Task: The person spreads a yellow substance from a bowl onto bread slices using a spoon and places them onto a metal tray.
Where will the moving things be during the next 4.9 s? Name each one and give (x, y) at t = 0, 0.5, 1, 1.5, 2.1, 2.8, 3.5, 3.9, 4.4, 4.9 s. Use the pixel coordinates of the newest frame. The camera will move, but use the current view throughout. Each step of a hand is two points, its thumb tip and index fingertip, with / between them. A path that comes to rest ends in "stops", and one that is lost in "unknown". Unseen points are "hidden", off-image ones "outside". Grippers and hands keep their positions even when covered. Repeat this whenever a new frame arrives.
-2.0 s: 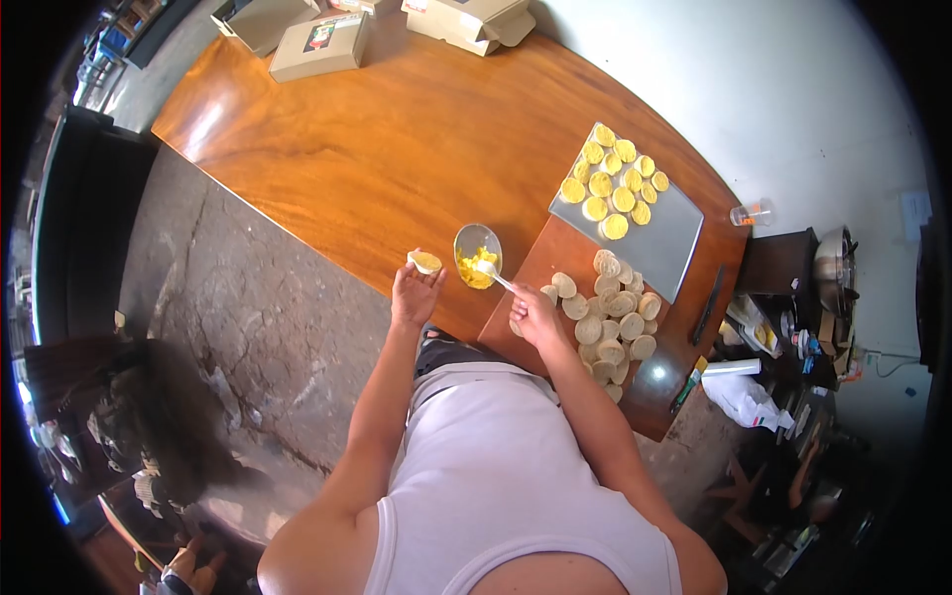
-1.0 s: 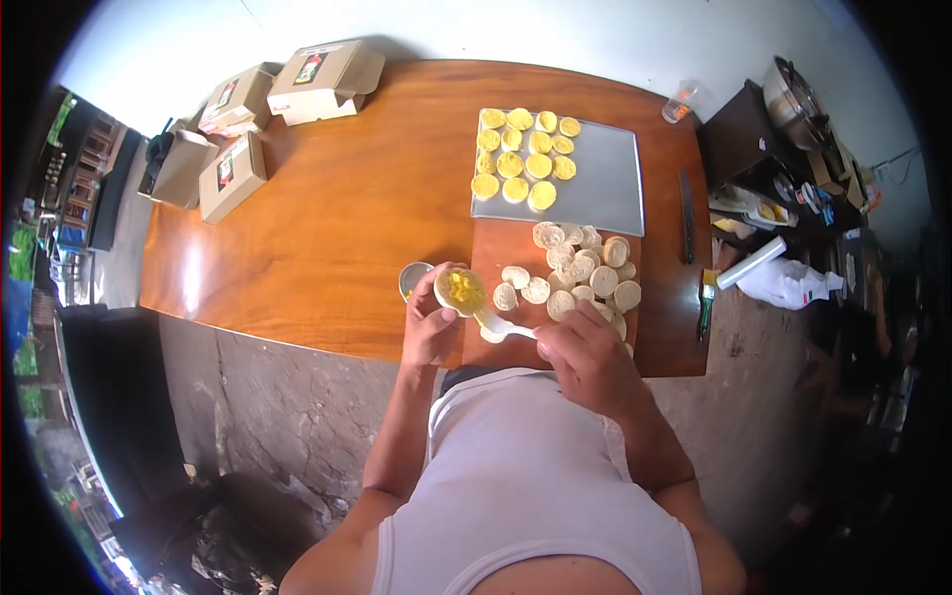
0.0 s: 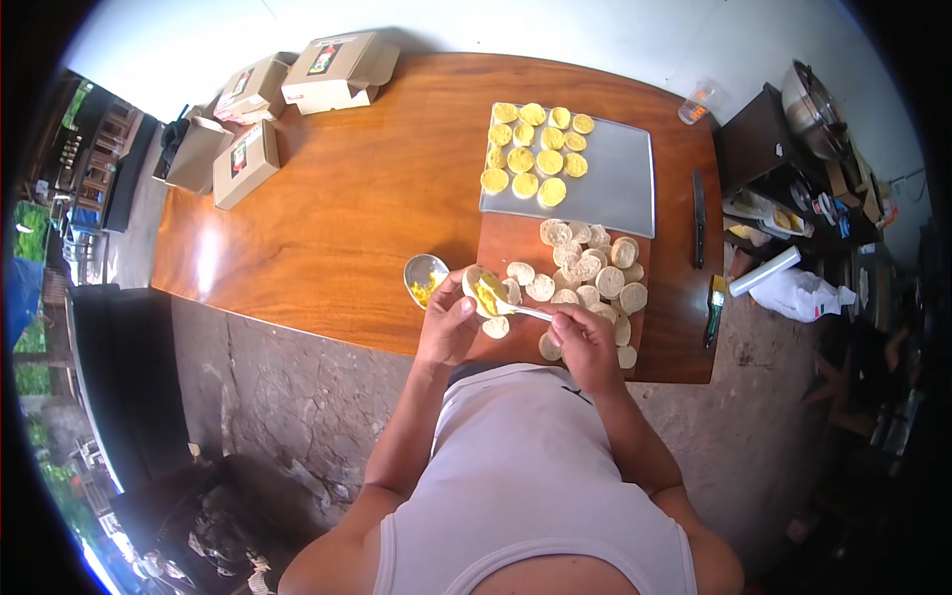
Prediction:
round bread slice with yellow spread: (482, 292) (486, 304) (486, 304) (483, 307) (488, 305) (496, 327) (484, 317) (496, 310) (500, 316) (502, 318)
white plastic spoon: (521, 309) (526, 300) (522, 316) (527, 306) (532, 305) (537, 317) (541, 305) (524, 314) (519, 307) (526, 300)
left hand: (468, 302)/(477, 269) (465, 313)/(481, 279) (468, 313)/(487, 282) (461, 318)/(476, 284) (468, 316)/(481, 283) (468, 329)/(495, 299) (454, 320)/(482, 293) (472, 319)/(488, 288) (476, 320)/(501, 287) (472, 318)/(503, 289)
right hand: (554, 320)/(539, 315) (569, 314)/(559, 301) (562, 321)/(549, 312) (570, 317)/(558, 305) (576, 314)/(564, 304) (577, 312)/(560, 314) (585, 310)/(574, 303) (563, 326)/(554, 317) (568, 315)/(555, 304) (572, 312)/(563, 301)

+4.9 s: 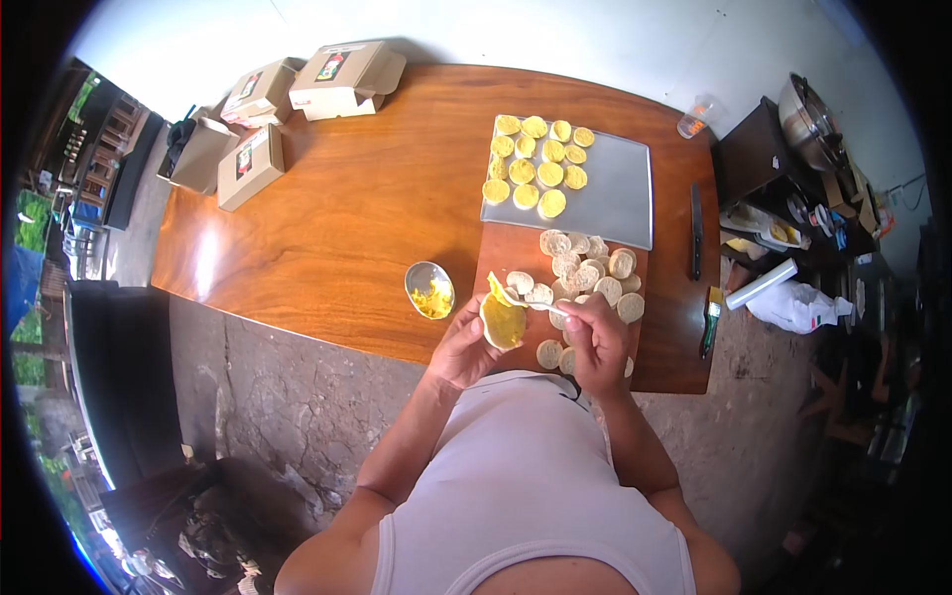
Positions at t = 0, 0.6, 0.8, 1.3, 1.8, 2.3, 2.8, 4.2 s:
round bread slice with yellow spread: (503, 321) (492, 323) (480, 323) (467, 296) (521, 289) (591, 314) (615, 319) (624, 330)
white plastic spoon: (527, 303) (531, 295) (522, 297) (517, 305) (563, 325) (627, 325) (673, 330) (677, 353)
left hand: (473, 320)/(504, 294) (461, 312)/(499, 293) (450, 301)/(494, 299) (444, 280)/(481, 278) (504, 292)/(520, 269) (578, 313)/(584, 289) (596, 310)/(613, 295) (611, 325)/(623, 302)
right hand: (571, 316)/(562, 304) (569, 304)/(555, 300) (558, 302)/(544, 300) (547, 323)/(537, 319) (589, 341)/(580, 336) (658, 331)/(649, 326) (701, 333)/(696, 327) (706, 349)/(702, 343)

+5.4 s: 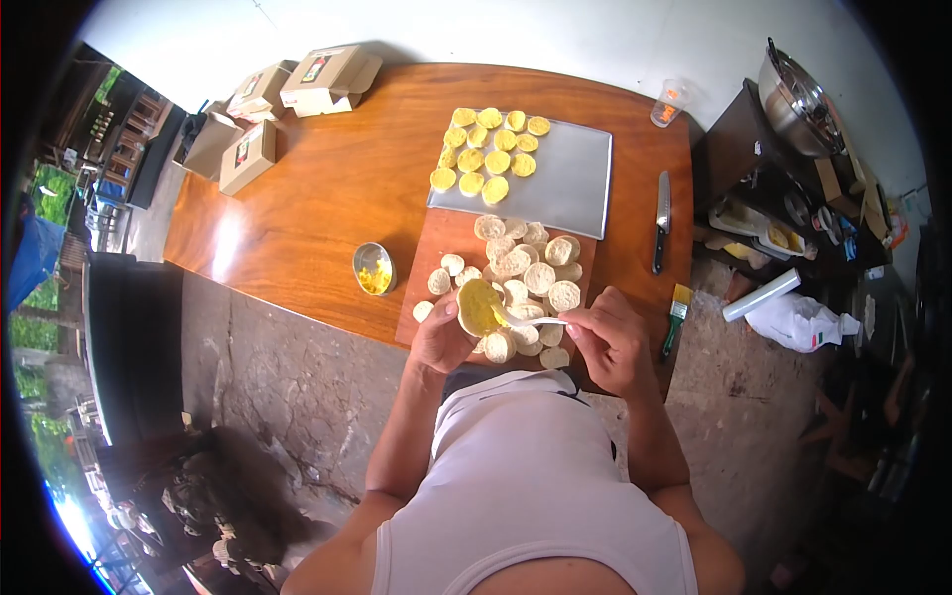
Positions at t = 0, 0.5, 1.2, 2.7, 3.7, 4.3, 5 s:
white plastic spoon: (530, 321) (528, 325) (530, 321) (528, 321) (533, 309) (523, 314) (524, 299)
left hand: (451, 303)/(486, 281) (451, 304)/(486, 283) (457, 309)/(493, 280) (480, 334)/(476, 272) (469, 316)/(469, 264) (473, 306)/(466, 261) (477, 312)/(468, 263)
right hand: (575, 323)/(567, 316) (576, 325)/(567, 318) (575, 327)/(569, 319) (565, 323)/(553, 317) (575, 319)/(566, 312) (560, 320)/(548, 313) (554, 313)/(543, 305)

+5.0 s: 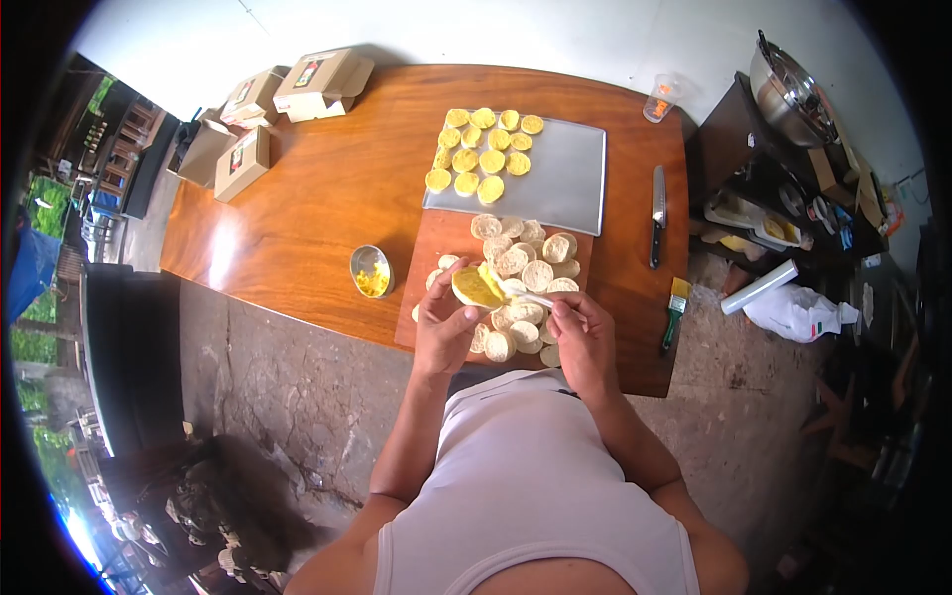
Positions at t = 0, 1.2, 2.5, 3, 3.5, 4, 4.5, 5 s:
round bread slice with yellow spread: (476, 289) (480, 296) (474, 307) (480, 318) (479, 318) (479, 318) (477, 317) (473, 311)
white plastic spoon: (524, 296) (523, 297) (512, 326) (511, 318) (516, 308) (518, 310) (507, 302) (519, 300)
left hand: (477, 310)/(466, 261) (472, 318)/(469, 275) (448, 315)/(477, 279) (450, 317)/(490, 291) (446, 317)/(490, 298) (448, 320)/(485, 299) stops

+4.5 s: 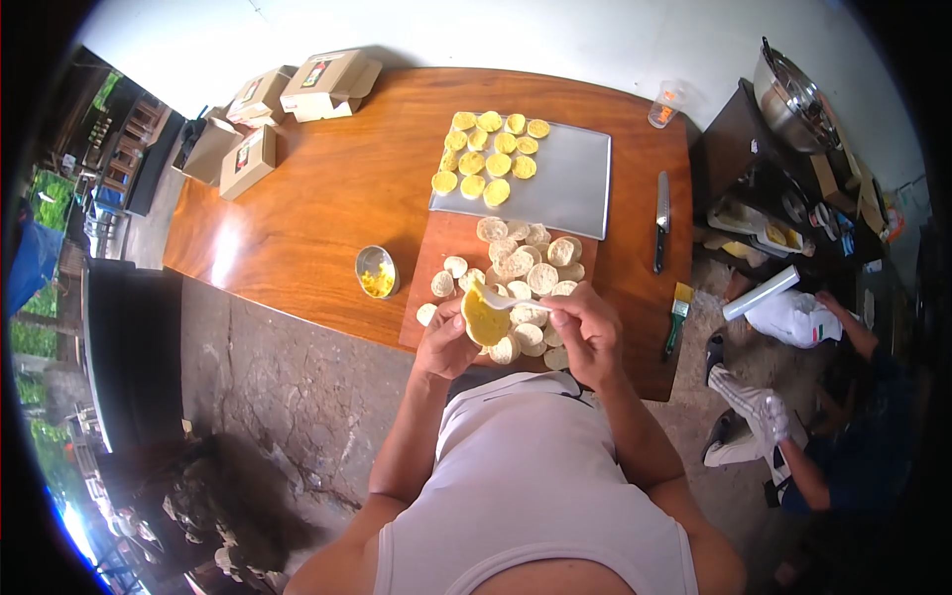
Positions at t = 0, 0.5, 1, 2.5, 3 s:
round bread slice with yellow spread: (485, 317) (482, 311) (478, 304) (462, 299) (466, 297)
left hand: (455, 320)/(488, 298) (455, 318)/(487, 298) (456, 314)/(480, 286) (435, 301)/(462, 271) (441, 296)/(463, 266)
right hand: (563, 307)/(553, 301) (571, 302)/(560, 293) (565, 306)/(556, 298) (559, 326)/(547, 317) (563, 320)/(554, 310)

